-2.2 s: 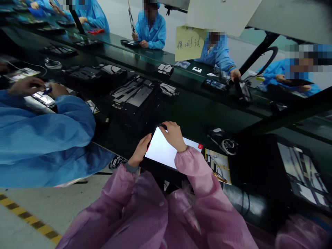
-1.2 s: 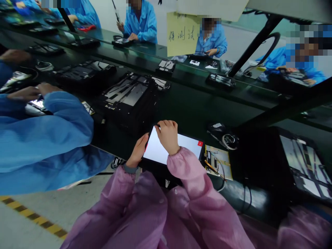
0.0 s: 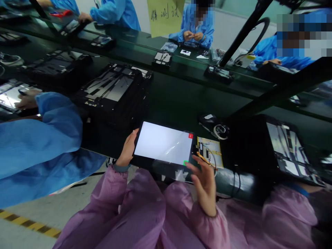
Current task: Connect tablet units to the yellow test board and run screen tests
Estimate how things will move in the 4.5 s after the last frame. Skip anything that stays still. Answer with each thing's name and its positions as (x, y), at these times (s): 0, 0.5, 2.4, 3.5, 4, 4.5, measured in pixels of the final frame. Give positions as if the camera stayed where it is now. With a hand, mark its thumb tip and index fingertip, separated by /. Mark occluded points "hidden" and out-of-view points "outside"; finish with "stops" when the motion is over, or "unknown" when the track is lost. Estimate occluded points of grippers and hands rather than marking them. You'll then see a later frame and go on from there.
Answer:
black tablet unit: (164, 145) (163, 144) (157, 146) hidden (174, 145) hidden
white test cable: (215, 166) (215, 166) (224, 182) (222, 182) (211, 187) (202, 191)
left hand: (135, 130)/(141, 129) (134, 130)/(141, 128) (135, 136)/(134, 133) unknown
right hand: (195, 175)/(198, 164) (187, 174)/(189, 163) (208, 149)/(205, 148) (198, 152)/(197, 154) unknown

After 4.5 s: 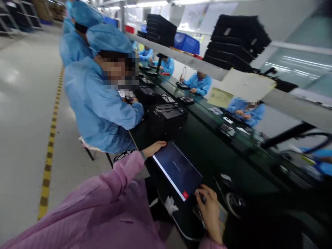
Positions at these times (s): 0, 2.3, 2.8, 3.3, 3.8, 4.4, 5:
black tablet unit: hidden hidden hidden (171, 169) (177, 169) (178, 167) (176, 168)
white test cable: (184, 234) (174, 246) (175, 247) (180, 246) (182, 244) (181, 242) (180, 245)
right hand: (197, 193)/(196, 192) (200, 198)/(199, 202) (198, 195)/(199, 200) (200, 192)/(198, 198) (200, 191)/(199, 196) (200, 189)/(199, 194) (198, 193)/(197, 192)

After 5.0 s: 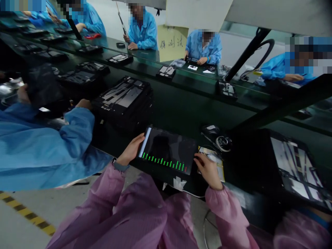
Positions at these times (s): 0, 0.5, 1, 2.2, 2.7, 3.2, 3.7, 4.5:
white test cable: (197, 196) (205, 197) stops
right hand: (196, 158)/(194, 156) (210, 164)/(208, 161) (170, 173)/(170, 164) unknown

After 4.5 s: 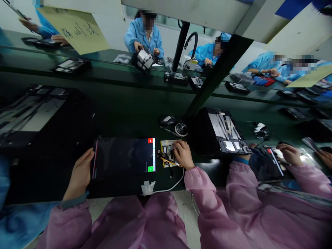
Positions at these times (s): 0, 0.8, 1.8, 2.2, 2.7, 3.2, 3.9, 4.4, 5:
black tablet unit: hidden (125, 156) (124, 156) (124, 156) (124, 156) (130, 153) (120, 155) (123, 154) (117, 160)
right hand: (175, 147)/(172, 145) (183, 151)/(177, 147) (173, 165)/(168, 166) (172, 167)/(167, 169) (181, 155)/(174, 155) (164, 152)/(166, 152) (161, 151)/(161, 149) (151, 150)/(152, 144) (157, 162)/(149, 161)

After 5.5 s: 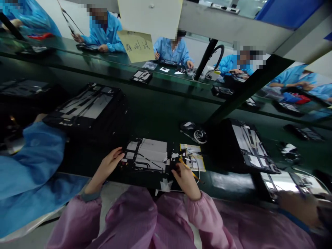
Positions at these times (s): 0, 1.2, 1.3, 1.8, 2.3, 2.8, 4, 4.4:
black tablet unit: (150, 155) (156, 95) (148, 95) stops
stack of tablets in black foam trays: (87, 109) (87, 109) (87, 109) (93, 110) (99, 110) (104, 109) (151, 119) (154, 116)
left hand: (124, 154)/(123, 149) (48, 131)/(46, 126) (48, 122)/(47, 117) (47, 112)/(73, 113) (68, 118)/(78, 117) (72, 113)/(87, 118) (155, 133)/(153, 132) (153, 133)/(151, 132)
right hand: (173, 171)/(173, 167) (171, 96)/(173, 94) (161, 102)/(163, 99) (107, 112)/(113, 112) (111, 111)/(117, 109) (120, 111)/(126, 108) (168, 108)/(166, 104) (171, 106)/(166, 104)

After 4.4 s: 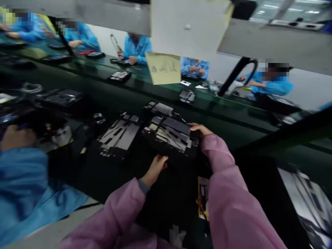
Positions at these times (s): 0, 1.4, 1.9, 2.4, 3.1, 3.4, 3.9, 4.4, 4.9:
blue pen: hidden hidden (249, 227) (240, 205) (225, 169) (206, 145) (221, 152) (208, 154) (205, 156)
orange test board lead: (200, 205) (200, 205) (200, 205) (215, 223) (203, 205) stops
right hand: (192, 129)/(186, 124) (186, 125)/(187, 128) outside/(259, 231) unknown

